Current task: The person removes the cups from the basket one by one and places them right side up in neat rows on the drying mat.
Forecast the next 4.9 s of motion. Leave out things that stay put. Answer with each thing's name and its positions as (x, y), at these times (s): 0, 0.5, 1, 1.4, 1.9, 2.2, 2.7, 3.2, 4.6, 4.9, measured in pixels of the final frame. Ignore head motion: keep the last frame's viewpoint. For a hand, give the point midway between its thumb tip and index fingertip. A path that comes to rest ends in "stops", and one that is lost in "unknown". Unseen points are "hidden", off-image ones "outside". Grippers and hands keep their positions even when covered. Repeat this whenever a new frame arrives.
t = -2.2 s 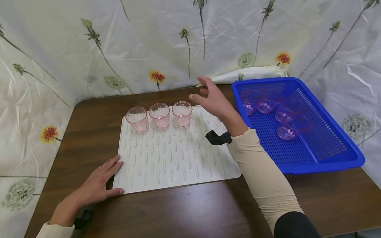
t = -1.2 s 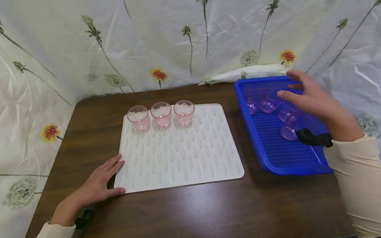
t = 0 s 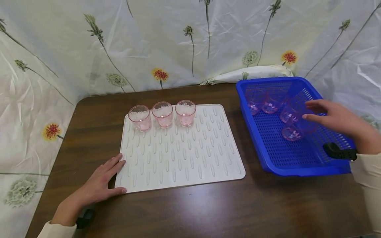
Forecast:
pink translucent cup: (299, 129) (298, 129) (293, 128) (278, 129) (273, 128) (273, 128) (272, 108) (226, 79) (209, 110) (208, 110)
right hand: (306, 111) (306, 124) (301, 123) (283, 125) (279, 125) (278, 126) (275, 105) (232, 75) (215, 106) (214, 108)

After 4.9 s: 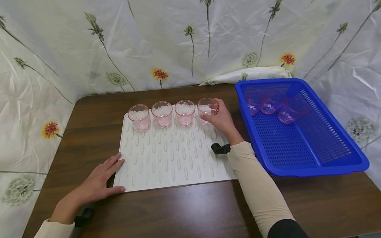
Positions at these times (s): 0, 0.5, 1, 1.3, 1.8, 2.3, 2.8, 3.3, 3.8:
right hand: (214, 108) (214, 109) (218, 105) (225, 95) (265, 93) (289, 97) (279, 102) (268, 103) (264, 100)

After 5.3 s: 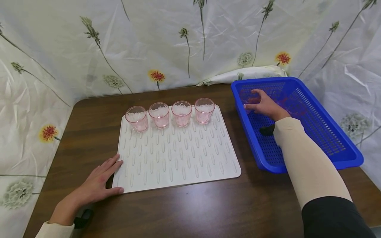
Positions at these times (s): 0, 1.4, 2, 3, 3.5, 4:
pink translucent cup: (251, 101) (255, 67) (197, 97) (144, 136) (145, 140) (145, 141)
right hand: (254, 99) (259, 64) (202, 96) (153, 132) (153, 137) (154, 138)

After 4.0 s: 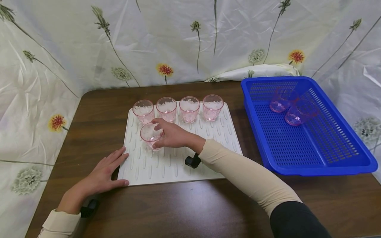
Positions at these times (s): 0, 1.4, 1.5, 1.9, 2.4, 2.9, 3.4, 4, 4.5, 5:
right hand: (161, 133) (165, 130) (167, 129) (179, 134) (195, 135) (240, 116) (277, 95) (289, 88) (287, 87) (290, 95)

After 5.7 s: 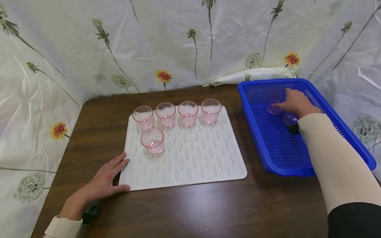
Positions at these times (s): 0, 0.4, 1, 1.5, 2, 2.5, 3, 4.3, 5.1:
pink translucent cup: (277, 102) (263, 103) (261, 103) (261, 103) (268, 84) (237, 75) (198, 89) (179, 137) (177, 137)
right hand: (284, 99) (271, 99) (268, 99) (268, 98) (272, 78) (242, 69) (204, 86) (186, 134) (185, 133)

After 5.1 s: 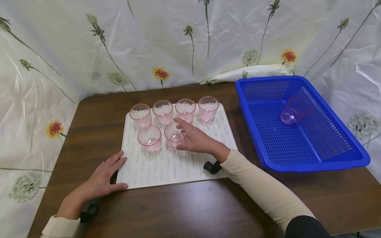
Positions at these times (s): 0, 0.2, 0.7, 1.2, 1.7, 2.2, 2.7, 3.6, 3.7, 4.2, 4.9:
pink translucent cup: (295, 111) (295, 111) (295, 111) (295, 111) (295, 111) (295, 111) (291, 112) (283, 105) (282, 102) (278, 101) (276, 99)
right hand: (183, 132) (184, 130) (191, 134) (241, 123) (282, 104) (285, 106) (288, 107) (286, 101) (285, 99) (287, 95) (284, 93)

